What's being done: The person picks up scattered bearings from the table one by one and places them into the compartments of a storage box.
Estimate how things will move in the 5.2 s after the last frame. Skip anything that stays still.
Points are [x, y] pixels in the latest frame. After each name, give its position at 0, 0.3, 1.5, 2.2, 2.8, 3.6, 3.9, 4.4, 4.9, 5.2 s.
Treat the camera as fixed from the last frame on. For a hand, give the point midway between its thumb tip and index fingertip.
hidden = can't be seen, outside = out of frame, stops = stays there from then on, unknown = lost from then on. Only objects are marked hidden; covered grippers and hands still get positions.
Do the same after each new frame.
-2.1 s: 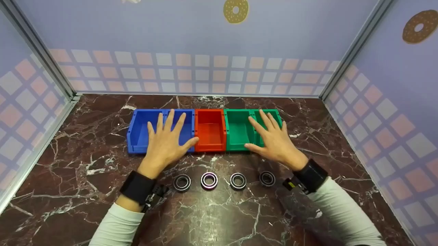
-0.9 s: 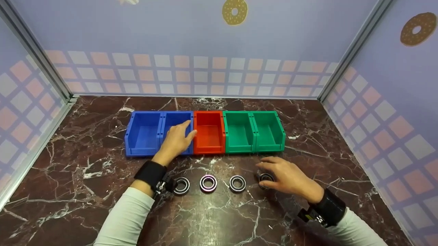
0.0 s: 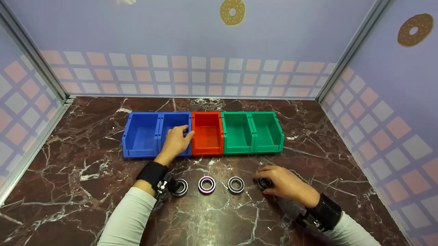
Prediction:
black ball bearing: [265, 182] [264, 182] [264, 182] [266, 178] [267, 175] [269, 169] [269, 166] [269, 161] [269, 154] [269, 150]
right hand: [256, 181] [257, 182] [258, 182] [258, 178] [259, 176] [262, 168] [262, 166] [262, 162] [261, 155] [262, 150]

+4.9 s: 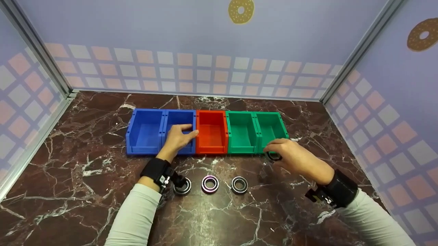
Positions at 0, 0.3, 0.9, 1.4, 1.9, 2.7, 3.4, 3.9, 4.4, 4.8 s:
black ball bearing: [274, 154] [275, 151] [275, 146] [275, 143] [275, 140] [274, 135] [274, 133] stops
right hand: [266, 155] [266, 151] [267, 147] [266, 145] [266, 141] [266, 136] [266, 133] stops

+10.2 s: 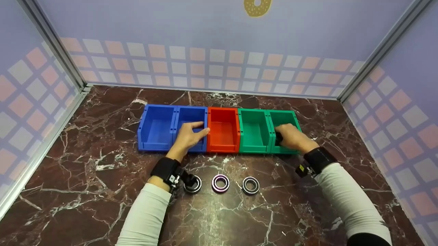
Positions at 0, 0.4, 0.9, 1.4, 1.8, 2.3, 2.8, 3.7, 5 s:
right hand: [276, 137] [273, 135] [279, 133] [277, 139] [265, 154] [256, 168] [249, 180] [246, 188] [245, 188]

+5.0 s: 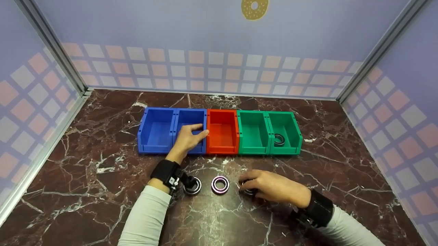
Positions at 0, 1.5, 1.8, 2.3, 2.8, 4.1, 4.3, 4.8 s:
black ball bearing: [250, 188] [253, 183] [254, 180] [255, 177] [256, 173] [256, 155] [256, 152] [256, 146]
right hand: [245, 189] [248, 182] [248, 181] [249, 179] [251, 172] [249, 155] [250, 152] [249, 148]

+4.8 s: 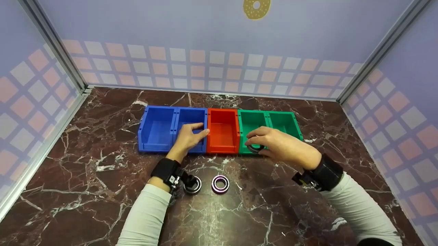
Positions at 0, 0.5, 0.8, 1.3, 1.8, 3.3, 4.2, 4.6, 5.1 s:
black ball bearing: [257, 146] [256, 140] [257, 137] [256, 133] [255, 130] [254, 128] [252, 129] [250, 132] [250, 134]
right hand: [249, 147] [249, 141] [250, 138] [249, 135] [249, 132] [247, 129] [245, 130] stops

